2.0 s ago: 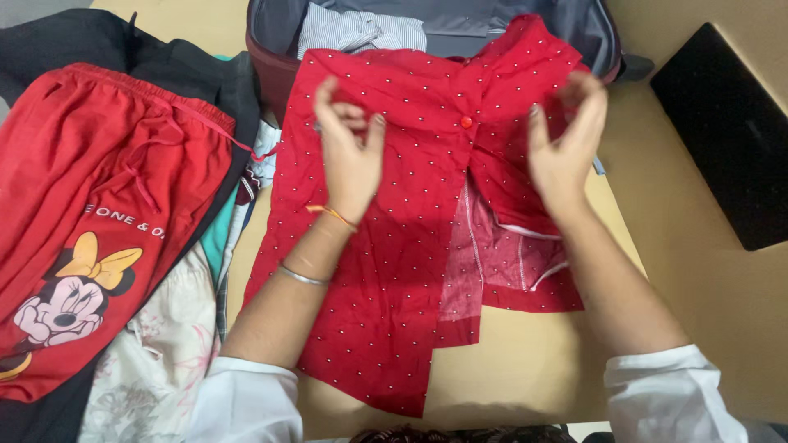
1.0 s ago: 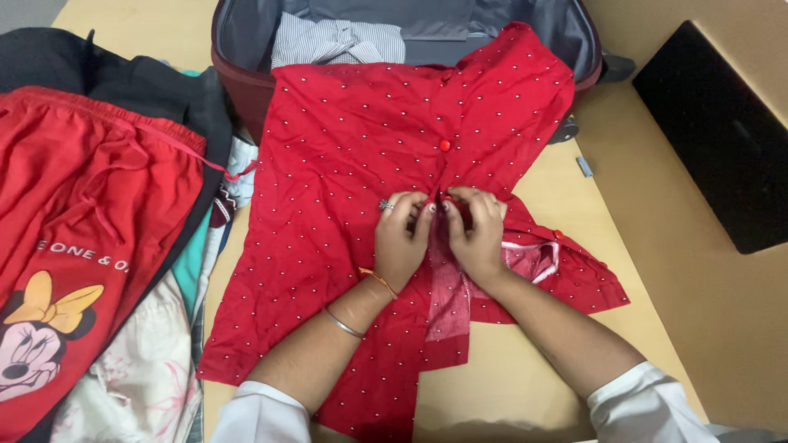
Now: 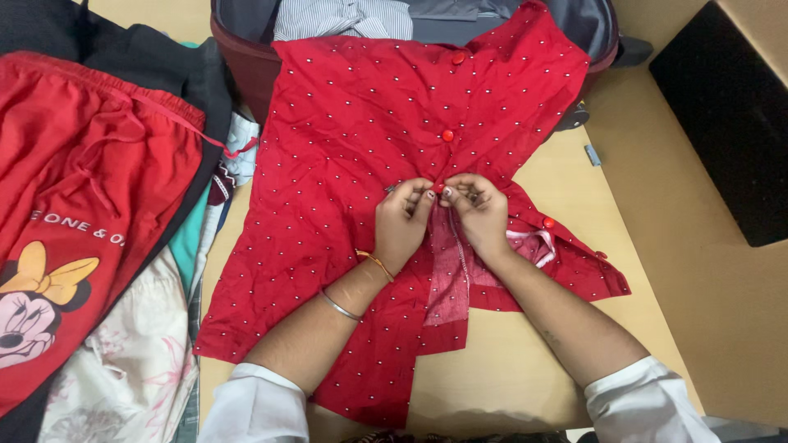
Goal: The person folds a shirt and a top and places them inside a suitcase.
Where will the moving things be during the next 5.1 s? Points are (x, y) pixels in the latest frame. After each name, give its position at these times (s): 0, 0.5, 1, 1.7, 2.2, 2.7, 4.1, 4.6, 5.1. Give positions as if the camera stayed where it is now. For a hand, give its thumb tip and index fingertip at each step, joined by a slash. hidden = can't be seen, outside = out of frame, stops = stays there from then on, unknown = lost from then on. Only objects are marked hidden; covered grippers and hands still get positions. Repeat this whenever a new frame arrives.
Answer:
red polka-dot button shirt: (403, 187) (403, 184) (399, 185) (403, 187) (404, 191) (408, 193) (417, 155) (408, 165) (409, 160)
left hand: (428, 192)/(429, 184) (441, 203)/(441, 193) (441, 207)/(443, 198) (434, 195)/(429, 186) (441, 251)/(425, 217) (316, 143)/(254, 120) (437, 170)/(429, 154) (417, 209)/(433, 166) (425, 198)/(418, 177)
right hand: (450, 189)/(450, 181) (455, 185)/(452, 176) (449, 188)/(448, 181) (462, 184)/(464, 174) (483, 230)/(491, 207) (555, 152)/(549, 147) (470, 183)/(474, 171) (451, 175)/(452, 164) (445, 181)/(450, 168)

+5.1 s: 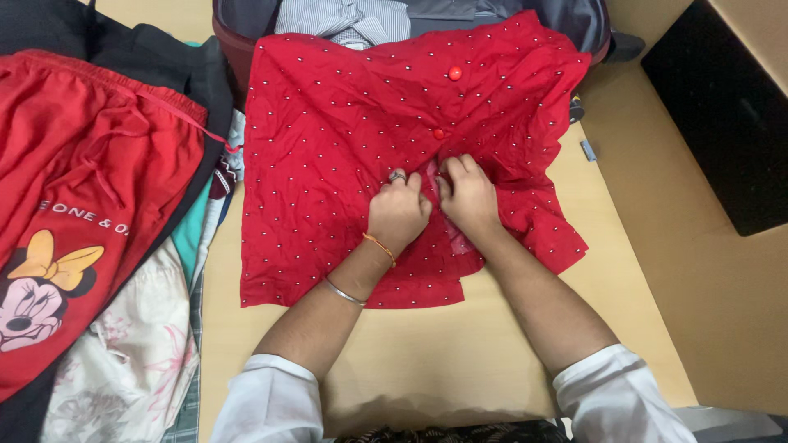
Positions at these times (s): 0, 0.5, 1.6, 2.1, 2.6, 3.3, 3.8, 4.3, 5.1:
left hand: (423, 198)/(416, 177) (431, 195)/(419, 173) (419, 181)/(415, 168) (414, 182)/(419, 174) (427, 182)/(419, 170) stops
right hand: (442, 181)/(447, 168) (445, 182)/(447, 173) (435, 180)/(435, 172) (436, 178)/(441, 171) (440, 182)/(439, 174) (445, 172)/(459, 164) (435, 185)/(445, 181) stops

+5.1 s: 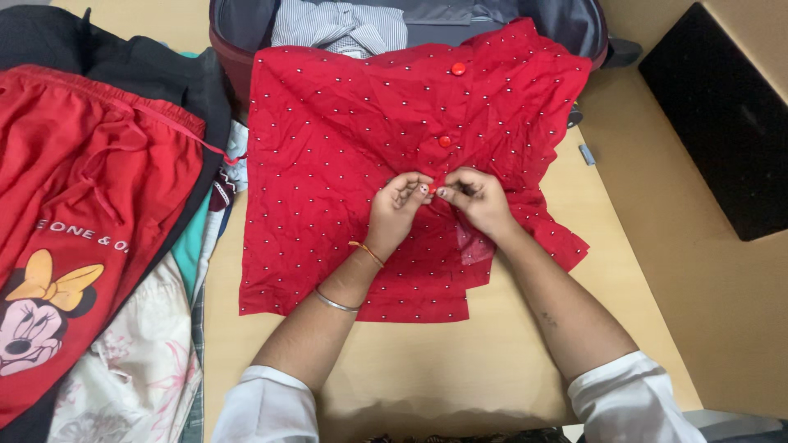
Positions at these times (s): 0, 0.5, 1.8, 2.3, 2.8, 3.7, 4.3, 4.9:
red polka-dot button shirt: (409, 165) (410, 163) (396, 178) stops
left hand: (426, 190)/(428, 180) (428, 197)/(420, 174) (427, 243)/(422, 238) (417, 222)/(420, 219) (416, 224)/(419, 218) (417, 223)/(419, 217) (418, 230)/(420, 216) (430, 234)/(424, 217)
right hand: (443, 193)/(443, 187) (438, 196)/(446, 189) (455, 239)/(468, 229) (443, 228)/(449, 219) (448, 229)/(449, 216) (438, 234)/(433, 224) stops

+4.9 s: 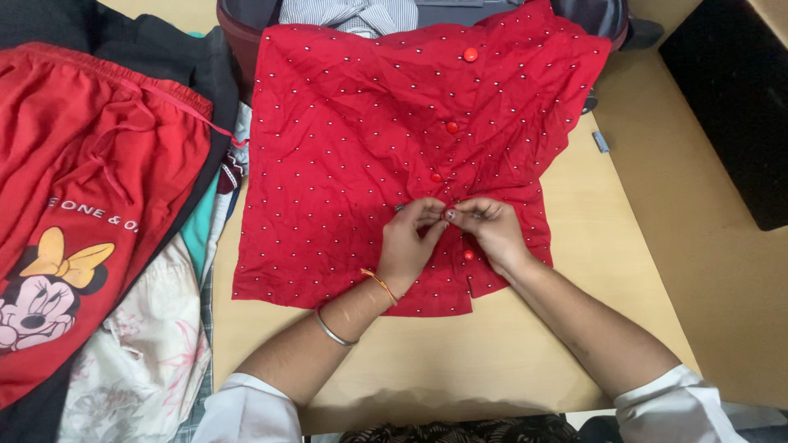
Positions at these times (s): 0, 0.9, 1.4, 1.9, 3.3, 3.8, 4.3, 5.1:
red polka-dot button shirt: (409, 158) (409, 155) (428, 154) (427, 107) (426, 112) stops
left hand: (443, 221)/(437, 204) (399, 186)/(386, 169) (292, 120)/(285, 120) (355, 117)/(329, 79) (445, 197)/(440, 180) (442, 196)/(439, 186) (440, 198)/(442, 188) (451, 207)/(446, 190)
right hand: (453, 216)/(450, 211) (507, 167)/(521, 168) (599, 121)/(594, 124) (536, 128)/(560, 107) (464, 208)/(462, 197) (462, 201)/(460, 192) (461, 204)/(460, 197) (455, 208)/(453, 199)

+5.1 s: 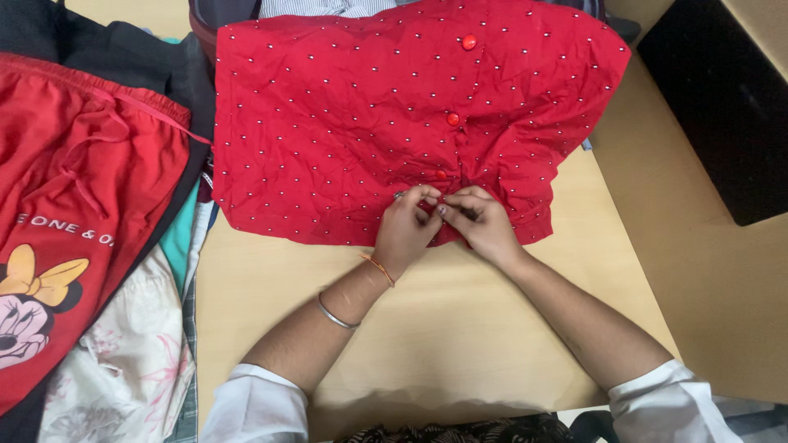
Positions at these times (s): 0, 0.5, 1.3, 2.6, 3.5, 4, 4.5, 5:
red polka-dot button shirt: (410, 119) (410, 120) (412, 119) (417, 134) (412, 219) (418, 226) (415, 234) (419, 271)
left hand: (440, 212)/(435, 195) (441, 214)/(439, 193) (440, 209)/(439, 201) (275, 125)/(211, 96) (252, 187)/(241, 185) (333, 133)/(320, 102) (271, 195)/(293, 168) (326, 233)/(334, 220)
right hand: (445, 212)/(443, 203) (455, 207)/(452, 199) (459, 203)/(469, 189) (566, 145)/(604, 109) (503, 279)/(498, 281) (560, 172)/(551, 138) (586, 209)/(554, 194) (568, 209)/(552, 186)

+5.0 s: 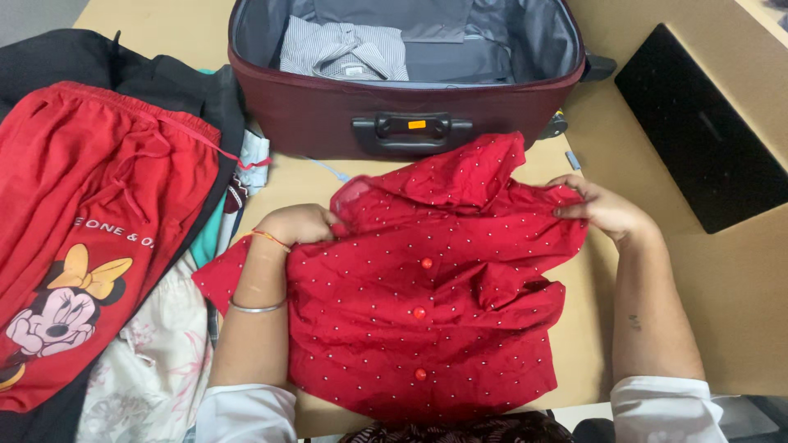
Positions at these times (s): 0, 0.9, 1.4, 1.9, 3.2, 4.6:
red polka-dot button shirt: (416, 277) (436, 263) (391, 216) (371, 67) (426, 296) (395, 261)
left hand: (327, 240)/(335, 229) (503, 163)/(527, 105) outside outside (303, 215)/(290, 176) (171, 166)/(138, 156)
right hand: (554, 217)/(540, 196) (526, 152)/(522, 113) (531, 262)/(517, 243) (708, 141)/(726, 110) (549, 171)/(550, 167) (604, 137)/(602, 127)

